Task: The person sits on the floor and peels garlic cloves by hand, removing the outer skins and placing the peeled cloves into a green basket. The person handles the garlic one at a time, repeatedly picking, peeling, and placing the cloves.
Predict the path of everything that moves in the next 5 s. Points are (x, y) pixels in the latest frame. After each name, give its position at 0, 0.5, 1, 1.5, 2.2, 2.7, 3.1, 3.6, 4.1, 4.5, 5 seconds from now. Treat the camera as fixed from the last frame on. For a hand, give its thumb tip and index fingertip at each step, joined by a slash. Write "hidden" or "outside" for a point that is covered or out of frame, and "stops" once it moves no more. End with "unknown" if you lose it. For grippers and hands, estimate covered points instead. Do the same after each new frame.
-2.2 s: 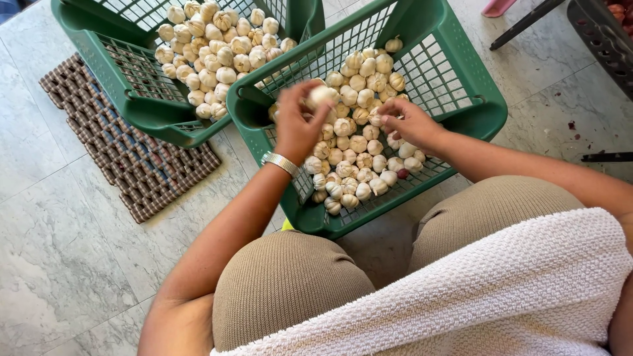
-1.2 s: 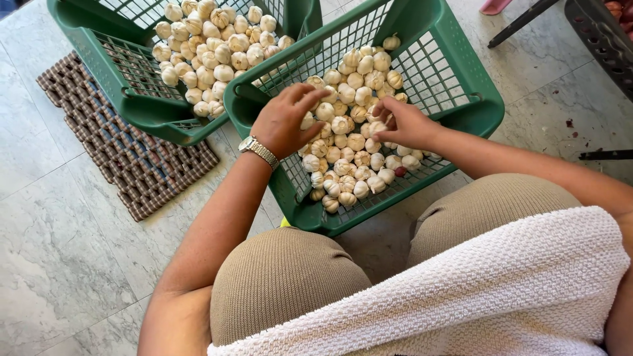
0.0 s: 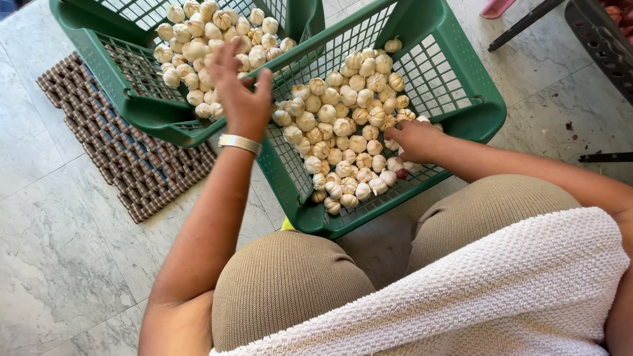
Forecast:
white garlic bulb: (198, 48) (153, 40) stops
white garlic bulb: (393, 142) (387, 145) (361, 137) (285, 67) hidden hidden hidden hidden hidden hidden hidden
white garlic bulb: hidden hidden hidden hidden (395, 150) (356, 141) (324, 103) hidden hidden hidden hidden
white garlic bulb: hidden hidden hidden hidden hidden hidden hidden (411, 161) (373, 143) (356, 147) (342, 105)
left hand: (266, 70)/(240, 34) (322, 127)/(335, 114) (360, 151)/(361, 123) (289, 70)/(281, 65) (311, 109)/(317, 95) (358, 155)/(363, 124) (332, 118)/(327, 92) (287, 87)/(278, 65) (348, 144)/(356, 118) (350, 161)/(363, 139) (344, 123)/(339, 104)
right hand: (401, 162)/(388, 137) (384, 159)/(373, 128) (364, 122)/(359, 142) (387, 141)/(379, 130) (399, 161)/(389, 142) (361, 139)/(352, 138) (385, 146)/(377, 132) (422, 154)/(405, 147) (367, 149)/(366, 134) (362, 146)/(352, 139) (368, 138)/(359, 129)

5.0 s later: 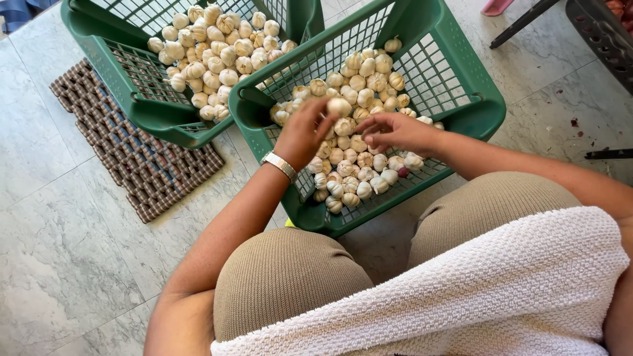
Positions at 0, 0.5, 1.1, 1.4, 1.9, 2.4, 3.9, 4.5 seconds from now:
white garlic bulb: (339, 107) (237, 73) hidden hidden hidden hidden hidden hidden
white garlic bulb: hidden hidden (398, 169) (383, 159) (358, 145) (320, 105) (201, 102) (201, 102)
left hand: (341, 125)/(337, 106) (295, 92)/(260, 64) (332, 127)/(334, 112) (335, 139)/(340, 120) (351, 159)/(356, 135) (327, 112)/(315, 103) (318, 106)/(311, 97) (326, 129)/(319, 118)
right hand: (366, 139)/(357, 131) (394, 176)/(372, 151) (402, 183)/(375, 160) (384, 164)/(375, 147) (365, 133)/(356, 143) (385, 132)/(382, 126) (396, 187)/(396, 170) (401, 186)/(392, 175)

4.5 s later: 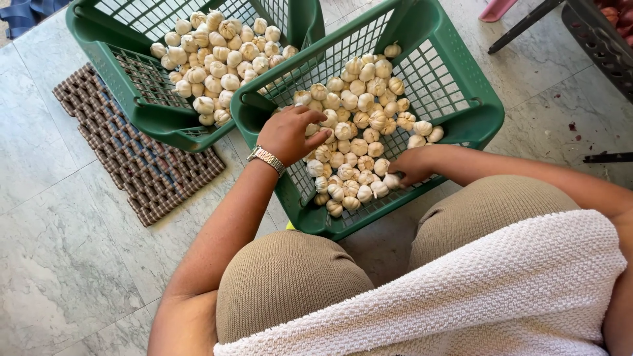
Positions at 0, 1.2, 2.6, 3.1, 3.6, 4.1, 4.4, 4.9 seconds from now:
small red onion: hidden (210, 20) (189, 13) stops
white garlic bulb: (392, 181) (390, 179) (343, 129) (242, 62) hidden hidden hidden hidden
white garlic bulb: hidden hidden hidden (372, 178) (376, 182) (352, 153) (334, 121) (254, 58)
left hand: (329, 133)/(322, 122) (294, 116)/(301, 84) (350, 146)/(344, 126) (298, 117)/(275, 68) (338, 148)/(360, 114) (354, 166)/(365, 134) (342, 135)/(338, 119) (273, 64)/(250, 49)
right hand: (403, 189)/(394, 178) (399, 190)/(367, 173) (367, 157)/(359, 154) (391, 190)/(366, 171) (389, 195)/(367, 184) (361, 146)/(356, 151) (369, 154)/(364, 143) (399, 165)/(382, 164)

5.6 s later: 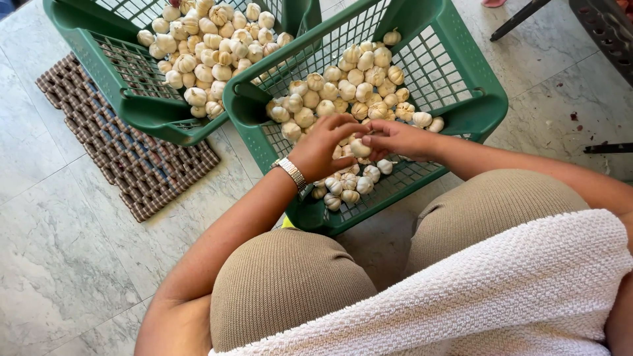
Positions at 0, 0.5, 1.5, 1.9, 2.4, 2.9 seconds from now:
white garlic bulb: (361, 147) (353, 134) hidden hidden hidden hidden
white garlic bulb: (385, 166) (385, 166) (389, 166) (373, 156) (350, 131) (204, 8)
left hand: (353, 163)/(364, 130) (358, 149)/(353, 124) (309, 90)/(287, 57) (355, 161)/(367, 138) (360, 150)/(359, 120) (264, 52)/(205, 15)
right hand: (364, 138)/(359, 139) (367, 139)/(361, 142) (396, 178)/(372, 164) (375, 156)/(369, 147) (370, 150)/(361, 144) (397, 175)/(379, 160)

